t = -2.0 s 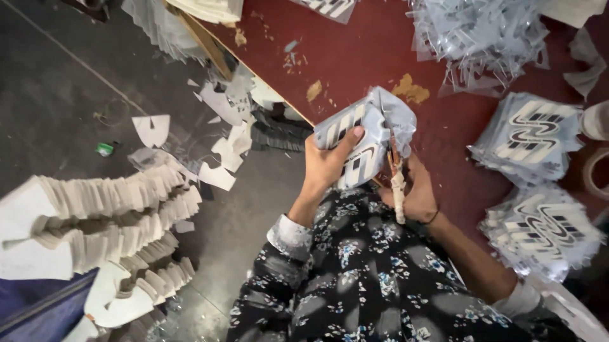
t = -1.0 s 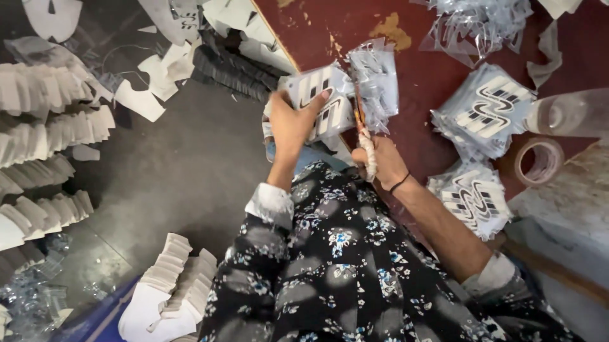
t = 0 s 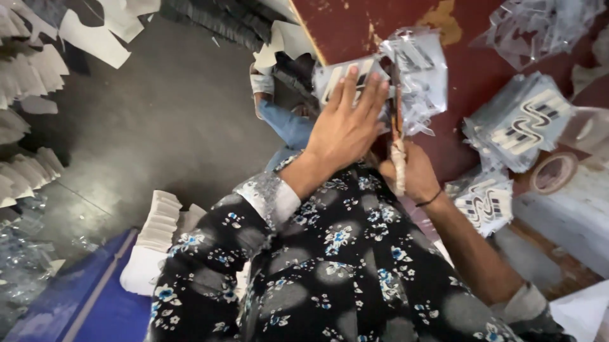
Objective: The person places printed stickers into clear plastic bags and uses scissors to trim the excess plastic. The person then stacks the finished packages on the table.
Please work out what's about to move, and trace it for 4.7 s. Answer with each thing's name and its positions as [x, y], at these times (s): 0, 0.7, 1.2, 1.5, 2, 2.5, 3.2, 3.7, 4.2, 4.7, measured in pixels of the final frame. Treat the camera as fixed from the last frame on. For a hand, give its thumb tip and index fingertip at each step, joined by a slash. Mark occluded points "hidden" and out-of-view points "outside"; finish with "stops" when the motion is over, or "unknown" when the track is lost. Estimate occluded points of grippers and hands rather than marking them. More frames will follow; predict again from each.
scissors with cloth-wrapped handles: [397, 128] [400, 169] [406, 164] [411, 152] [399, 123] [412, 158] [425, 161] [450, 174] [407, 134] [374, 118]
stack of printed stickers in clear plastic: [350, 90] [358, 100] [358, 100] [358, 100] [352, 104] [368, 140] [433, 180] [439, 153] [395, 81] [384, 61]
left hand: [379, 122]/[382, 80] [519, 125]/[556, 94] [482, 111]/[516, 105] [475, 111]/[515, 84] [358, 103]/[356, 101] [390, 156]/[374, 120] [440, 203]/[452, 168] [441, 187]/[460, 148] [402, 127]/[412, 76] [400, 96]/[409, 41]
right hand: [382, 167]/[391, 166] [387, 179]/[393, 162] [399, 172]/[401, 148] [400, 160]/[405, 134] [397, 162]/[404, 152] [387, 201]/[393, 174] [419, 176]/[408, 157] [414, 201]/[411, 153] [370, 179]/[370, 129] [345, 156]/[353, 131]

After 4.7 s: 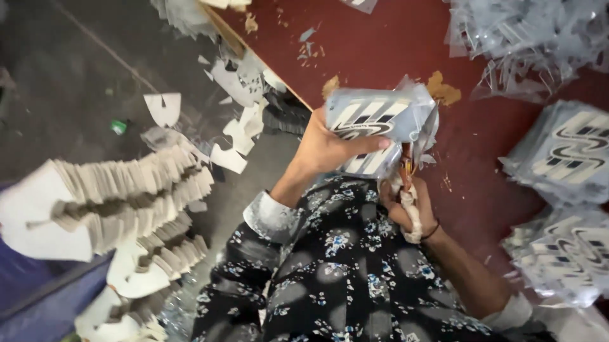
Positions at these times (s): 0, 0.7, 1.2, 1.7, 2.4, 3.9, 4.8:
scissors with cloth-wrapped handles: [407, 169] [403, 185] [402, 182] [426, 150] [388, 185] [384, 180] [381, 193]
stack of printed stickers in clear plastic: [371, 128] [378, 139] [377, 135] [382, 117] [332, 157] [357, 187] [351, 174]
left hand: [386, 148]/[384, 113] [386, 161]/[398, 118] [385, 157]/[395, 118] [385, 150]/[384, 116] [337, 174]/[325, 128] [384, 150]/[394, 118] [377, 168]/[364, 158]
right hand: [388, 205]/[392, 183] [369, 222]/[373, 183] [376, 213]/[380, 191] [365, 148]/[369, 124] [383, 195]/[389, 160] [387, 237]/[359, 170] [387, 258]/[362, 176]

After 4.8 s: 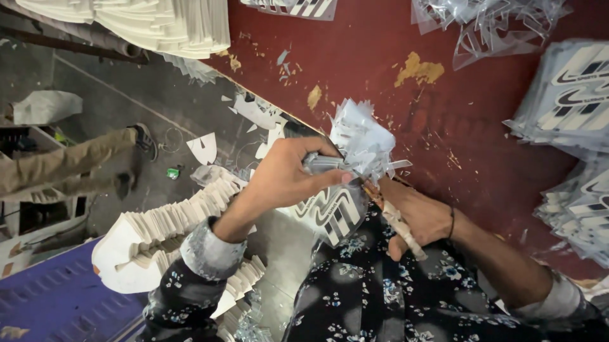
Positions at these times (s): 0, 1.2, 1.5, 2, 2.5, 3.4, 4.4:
scissors with cloth-wrapped handles: [375, 195] [379, 227] [389, 229] [395, 239] [394, 244] [406, 235] [386, 218]
stack of printed stickers in clear plastic: [328, 190] [330, 201] [336, 203] [342, 212] [346, 220] [364, 215] [334, 201]
bunch of clear plastic trimmings: hidden hidden hidden hidden hidden [405, 170] [427, 146]
left hand: [348, 179]/[339, 169] [349, 209]/[346, 189] [357, 220]/[356, 201] [358, 227]/[360, 210] [363, 233]/[359, 212] [385, 230]/[382, 216] [346, 213]/[344, 188]
right hand: [394, 261]/[354, 182] [371, 230]/[372, 204] [376, 229]/[371, 202] [379, 236]/[374, 205] [380, 239]/[375, 215] [399, 223]/[393, 213] [436, 287]/[374, 213]

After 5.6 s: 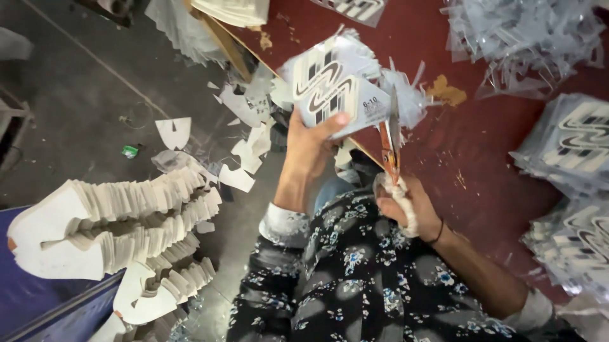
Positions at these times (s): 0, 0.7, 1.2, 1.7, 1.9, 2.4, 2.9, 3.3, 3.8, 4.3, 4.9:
scissors with cloth-wrapped handles: [391, 160] [347, 142] [372, 145] [396, 151] [401, 154] [401, 164] [423, 136] [415, 150] [405, 165] [406, 165] [399, 171]
stack of printed stickers in clear plastic: [328, 87] [389, 14] [328, 45] [360, 73] [352, 71] [360, 85] [379, 87] [385, 102] [388, 107] [398, 92] [382, 90]
left hand: [345, 116]/[329, 87] [393, 103]/outside [356, 100]/[335, 38] [372, 124]/[355, 67] [368, 126]/[351, 71] [368, 135]/[361, 78] [372, 139]/[359, 86] [367, 153]/[361, 111] [372, 141]/[374, 102] [385, 125]/[392, 89] [382, 125]/[387, 82]
right hand: [379, 203]/[383, 197] [354, 170]/[322, 160] [371, 176]/[364, 165] [371, 185]/[369, 169] [398, 226]/[370, 171] [379, 196]/[375, 178] [425, 162]/[409, 153] [379, 201]/[377, 167] [375, 208]/[376, 173] [416, 162]/[384, 160] [374, 198]/[379, 183]

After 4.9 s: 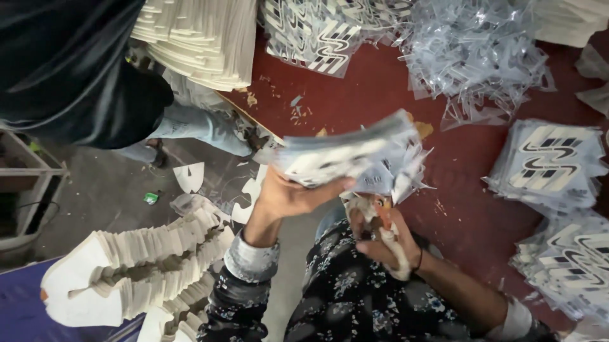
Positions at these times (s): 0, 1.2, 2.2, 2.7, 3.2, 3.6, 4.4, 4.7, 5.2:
scissors with cloth-wrapped handles: [383, 211] [411, 205] [453, 194] stops
stack of printed stickers in clear plastic: [343, 157] [270, 89] [255, 184] [258, 177] [312, 105] [318, 113] stops
large heap of clear plastic scraps: [474, 52] [474, 52] [474, 52] [474, 52] outside outside outside outside [463, 19]
bunch of clear plastic trimmings: [393, 164] [393, 164] [340, 143] [440, 47] hidden hidden hidden hidden hidden
left hand: [347, 188]/[345, 151] [302, 122]/[285, 101] [268, 200]/[256, 184] [272, 191]/[260, 175] [325, 115]/[273, 98] [424, 27]/outside [485, 38]/outside [552, 78]/outside [484, 87]/[485, 51]
right hand: [356, 247]/[359, 233] [393, 243]/[404, 232] [333, 192]/[339, 150] [445, 69]/[465, 54] [455, 46]/[535, 41] [460, 32]/[514, 44] [456, 71]/[462, 50] [529, 20]/outside [449, 80]/[432, 61]

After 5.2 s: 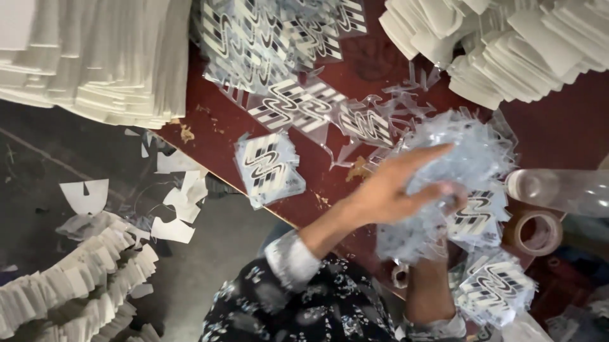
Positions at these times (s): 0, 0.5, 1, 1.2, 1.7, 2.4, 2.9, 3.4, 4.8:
large heap of clear plastic scraps: [447, 176] [464, 219] [500, 263] [499, 280] [478, 287] [489, 330] outside outside hidden
single printed sticker sheet: [366, 123] [377, 130] [340, 89] [359, 91] [359, 91] [359, 91] hidden hidden hidden
single printed sticker sheet: [314, 103] [330, 136] [292, 94] [317, 115] [317, 115] [317, 115] hidden hidden hidden
small clear plastic offcuts: [407, 103] [407, 103] [407, 103] [407, 103] [403, 163] [365, 251] outside outside hidden
left hand: [448, 195]/[443, 143] [363, 169]/[376, 148] [310, 110]/[319, 95] [384, 132]/[396, 83] [394, 151]/[413, 141] [361, 265]/[373, 260] outside outside outside
right hand: [405, 149]/[389, 124] [416, 158]/[402, 137] [441, 201]/[428, 182] [448, 208]/[435, 189] [458, 217]/[443, 197] [443, 286]/[431, 263] outside outside outside

